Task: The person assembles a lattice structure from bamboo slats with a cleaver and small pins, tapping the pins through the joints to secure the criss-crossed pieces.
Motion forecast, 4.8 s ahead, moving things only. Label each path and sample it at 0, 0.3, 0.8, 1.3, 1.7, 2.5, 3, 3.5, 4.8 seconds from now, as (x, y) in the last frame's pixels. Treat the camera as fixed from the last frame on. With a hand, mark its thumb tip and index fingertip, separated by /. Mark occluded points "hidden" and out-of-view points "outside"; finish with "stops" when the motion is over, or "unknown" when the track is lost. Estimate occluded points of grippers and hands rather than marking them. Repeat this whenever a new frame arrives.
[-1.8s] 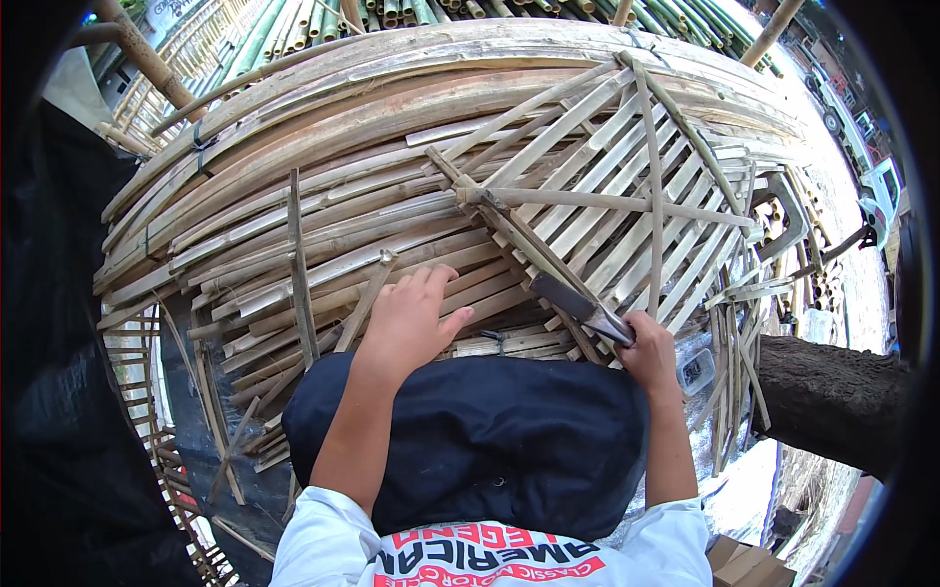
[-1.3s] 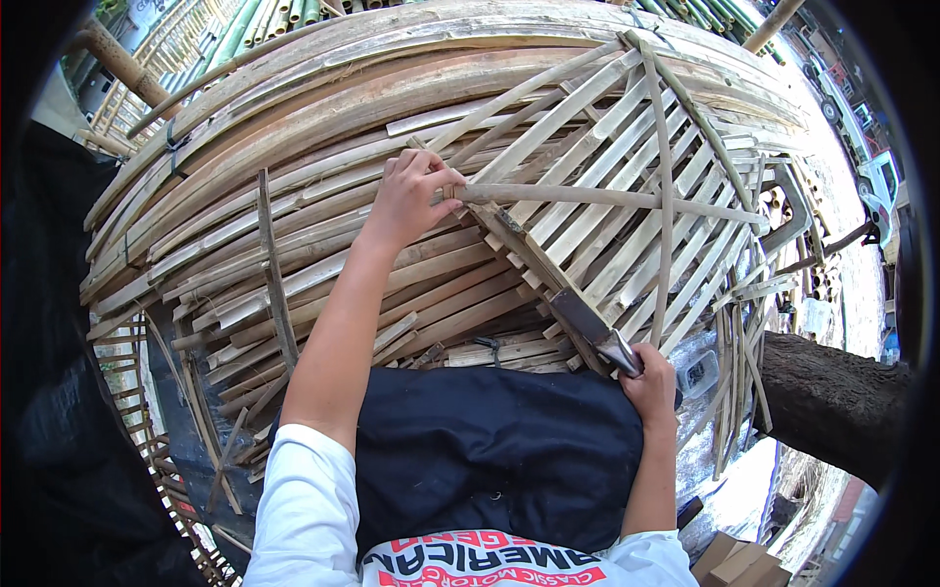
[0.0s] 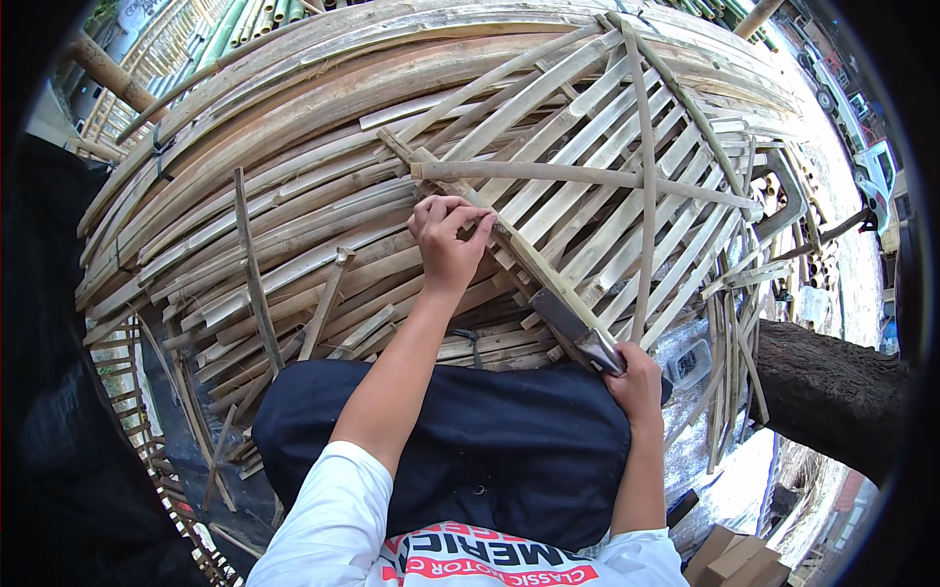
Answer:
steel cleaver: (576, 329) (577, 329) (543, 247) (541, 252) (535, 260) (539, 249) (545, 248) (535, 256) (535, 252)
right hand: (609, 368)/(616, 350) (611, 370)/(617, 349) (561, 300)/(578, 276) (557, 305)/(574, 278) (553, 309)/(571, 281) (550, 308)/(567, 277) stops

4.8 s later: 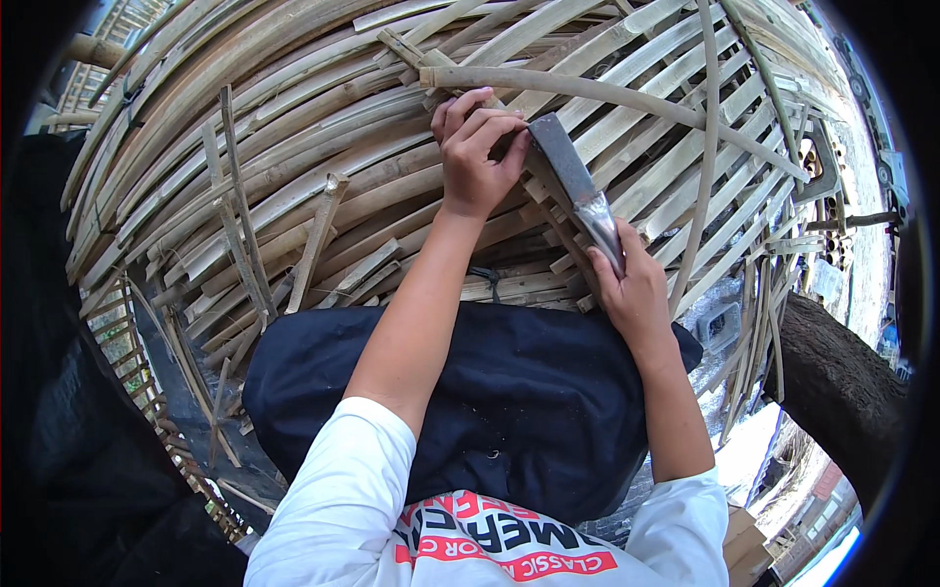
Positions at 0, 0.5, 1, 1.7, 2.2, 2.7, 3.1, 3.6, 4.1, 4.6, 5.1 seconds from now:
steel cleaver: (576, 186) (579, 182) (587, 186) (591, 188) (587, 182) (581, 183) (602, 178) (598, 178) (618, 181) (581, 184) (598, 178)
left hand: (524, 131)/(519, 130) (534, 132)/(527, 130) (527, 144)/(519, 146) (523, 142)/(515, 147) (528, 138)/(520, 144) (531, 134)/(522, 140) (536, 142)/(525, 135) (567, 209)/(571, 203) (590, 254)/(600, 205) (586, 256)/(585, 210) (584, 264)/(590, 209)
right hand: (595, 250)/(613, 216) (594, 247)/(613, 215) (601, 253)/(616, 218) (596, 260)/(616, 222) (598, 254)/(616, 216) (601, 247)/(620, 213) (611, 247)/(633, 216) (599, 252)/(626, 219) (633, 254)/(654, 218) (614, 251)/(627, 208) (619, 249)/(632, 208)

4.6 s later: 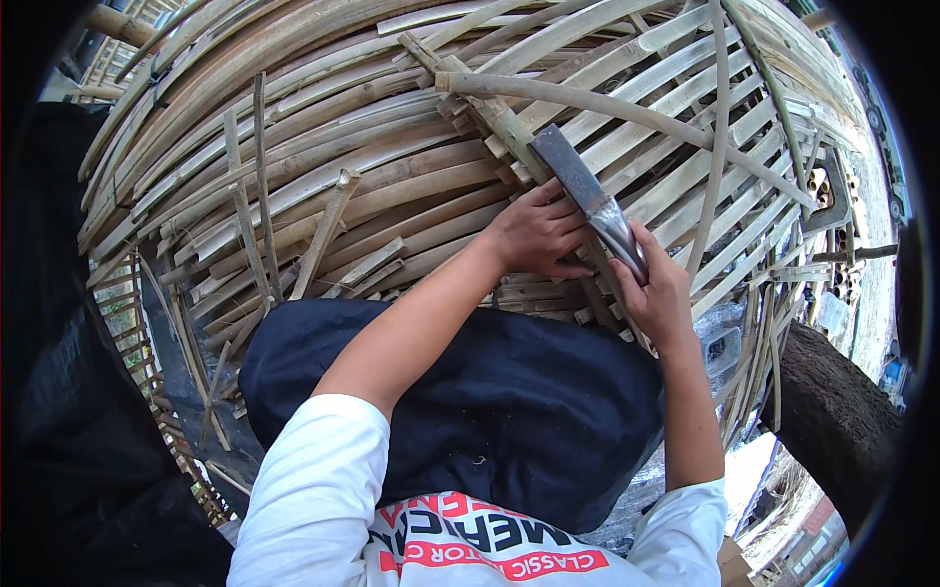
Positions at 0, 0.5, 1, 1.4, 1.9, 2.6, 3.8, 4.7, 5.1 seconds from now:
steel cleaver: (587, 195) (605, 190) (598, 195) (603, 184) (594, 192) (591, 191) (642, 237) (599, 240) (608, 236)
dark flat bamboo strip: (593, 220) (583, 207) hidden hidden hidden hidden (556, 254) stops
long dark curved bamboo stick: (263, 186) (263, 186) (263, 186) (263, 186) (263, 186) (263, 186) (285, 177) (215, 190) (201, 244)
short bamboo slat with knotted end: (325, 232) (325, 232) (325, 232) (325, 232) (325, 232) (325, 232) (324, 222) (283, 197) (240, 222)
left hand: (589, 268)/(591, 222) (586, 276)/(596, 221) (585, 276)/(600, 215) (588, 270)/(596, 219) (583, 272)/(597, 217) (583, 274)/(598, 218) (365, 272)/(354, 257) (297, 238)/(289, 218) (352, 291)/(337, 273)
right hand: (616, 264)/(631, 222) (621, 262)/(637, 222) (632, 257)/(646, 223) (633, 254)/(649, 220) (631, 252)/(646, 218) (628, 253)/(642, 221) (634, 296)/(658, 278) (619, 304)/(636, 282) (626, 299)/(643, 278)

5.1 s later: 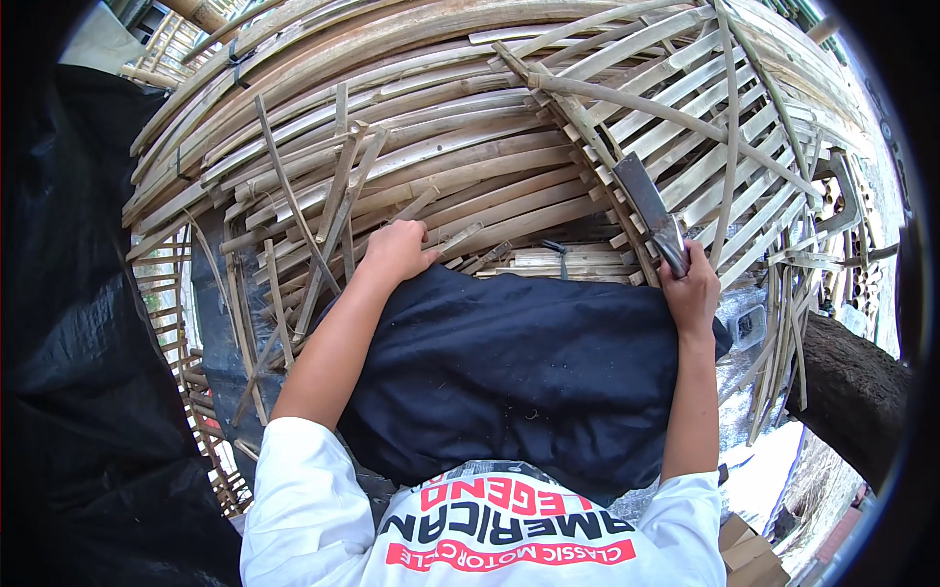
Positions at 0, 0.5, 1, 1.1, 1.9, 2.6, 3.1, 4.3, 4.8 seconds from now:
steel cleaver: (652, 211) (656, 213) (651, 212) (653, 212) (664, 207) (639, 204) (653, 203) (625, 210) (630, 211)
dark flat bamboo strip: (623, 167) (623, 167) (623, 167) (623, 167) (623, 167) (664, 170) (682, 148) (636, 163) (632, 161)
long thin pale bamboo slat: hidden hidden (547, 300) (547, 300) (535, 270) (510, 163) (548, 169) (498, 185) (496, 187)
left hand: (433, 258)/(418, 242) (446, 291)/(446, 263) (485, 401)/(490, 380) (489, 398)/(489, 389) (519, 286)/(511, 271) (502, 172)/(503, 154) (534, 185)/(540, 164) (512, 188)/(516, 168) (512, 189)/(512, 168)

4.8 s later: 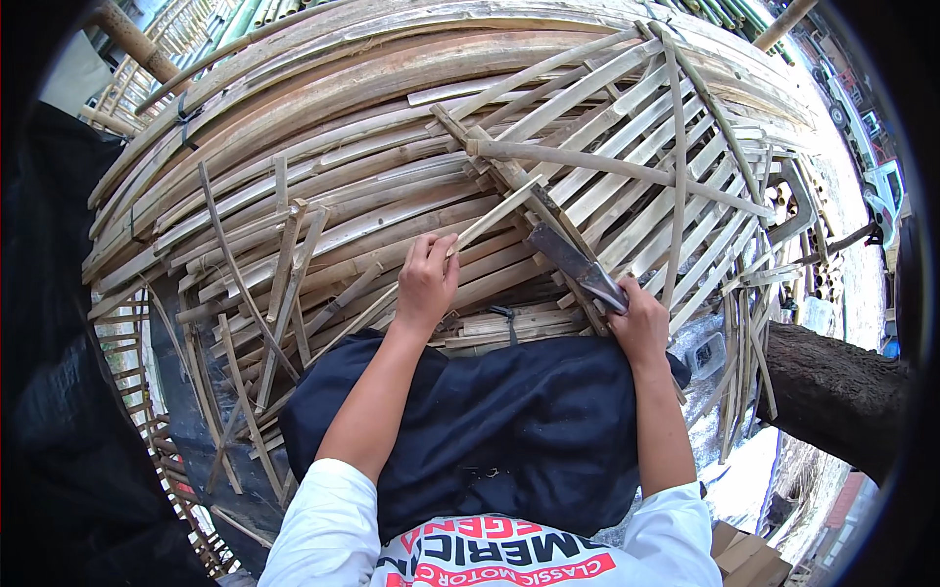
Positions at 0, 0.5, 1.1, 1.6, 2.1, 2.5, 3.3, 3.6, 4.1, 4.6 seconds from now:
left hand: (455, 257)/(454, 237) (454, 256)/(453, 236) (489, 249)/(492, 223) (507, 207)/(490, 212) (509, 202)/(489, 219) (541, 205)/(484, 192) (552, 203)/(491, 189) (546, 204)/(487, 195) (547, 204)/(481, 194) (556, 205)/(479, 191)

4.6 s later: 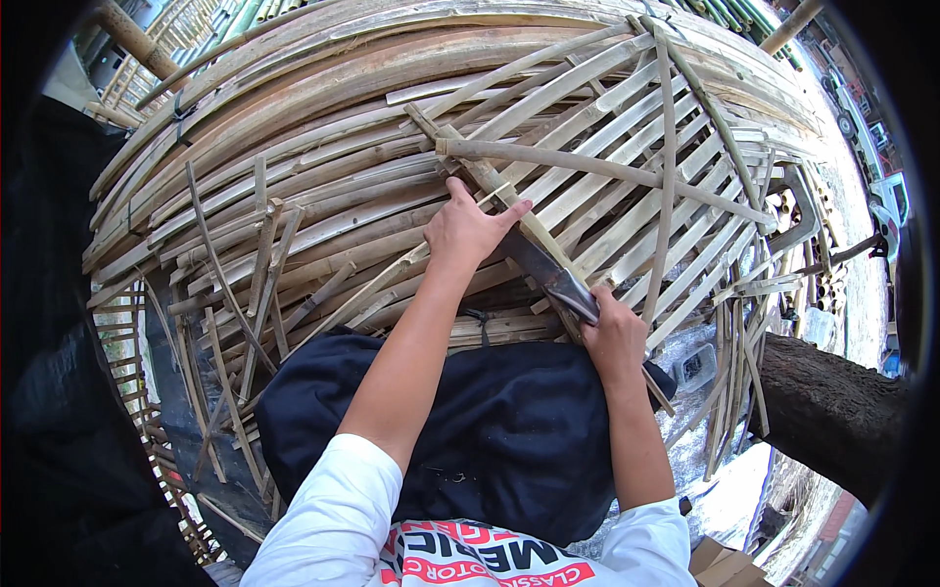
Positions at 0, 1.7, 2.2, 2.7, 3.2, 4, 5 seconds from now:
steel cleaver: (549, 273) (543, 277) (541, 276) (546, 279) (597, 287) (564, 222) (558, 218)
dark flat bamboo strip: (543, 242) (540, 241) (538, 238) (544, 241) (548, 250) (551, 247) (559, 257)
left hand: (532, 206)/(455, 191) (539, 227)/(448, 181) (539, 225)/(451, 187) (544, 229)/(454, 189) (545, 230)/(452, 189) stops
right hand: (587, 315)/(593, 297) (583, 319)/(591, 300) (580, 319)/(590, 301) (585, 320)/(591, 301) (600, 332)/(619, 317) (568, 278)/(586, 259) (588, 251)/(603, 235)

